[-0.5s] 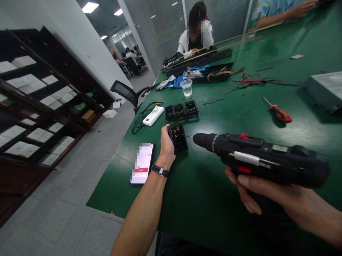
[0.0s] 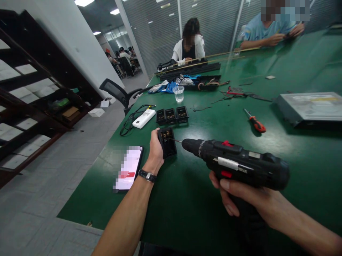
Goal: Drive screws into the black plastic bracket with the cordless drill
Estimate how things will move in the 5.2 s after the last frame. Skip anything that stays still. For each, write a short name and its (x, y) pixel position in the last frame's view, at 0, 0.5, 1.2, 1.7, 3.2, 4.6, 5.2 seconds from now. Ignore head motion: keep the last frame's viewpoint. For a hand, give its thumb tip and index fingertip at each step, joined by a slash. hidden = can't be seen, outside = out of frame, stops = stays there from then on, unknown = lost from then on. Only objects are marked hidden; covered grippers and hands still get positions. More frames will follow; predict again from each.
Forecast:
black cordless drill: (238, 166) (239, 167) (234, 162) (229, 163) (229, 163) (228, 163) (228, 161)
black plastic bracket: hidden (168, 142) (169, 142) (167, 138) (169, 136) stops
right hand: (220, 180)/(216, 188) (219, 180)/(214, 187) (219, 178)/(214, 183) (217, 178)/(213, 181) (216, 176)/(212, 176) (213, 172)/(213, 174) (214, 171)/(213, 173)

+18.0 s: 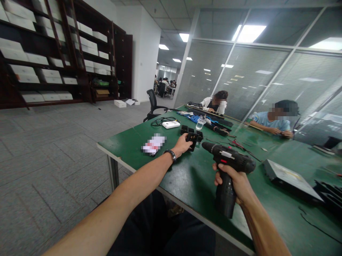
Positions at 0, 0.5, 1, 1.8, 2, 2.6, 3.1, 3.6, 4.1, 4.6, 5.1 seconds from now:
right hand: (218, 163)/(214, 169) (218, 163)/(215, 169) (218, 163)/(215, 168) (218, 163)/(215, 168) (218, 163)/(215, 168) (218, 163)/(214, 168) (218, 163)/(214, 169) (218, 163)/(215, 168) (215, 164)/(215, 171) (211, 164)/(212, 170) (209, 163)/(219, 175)

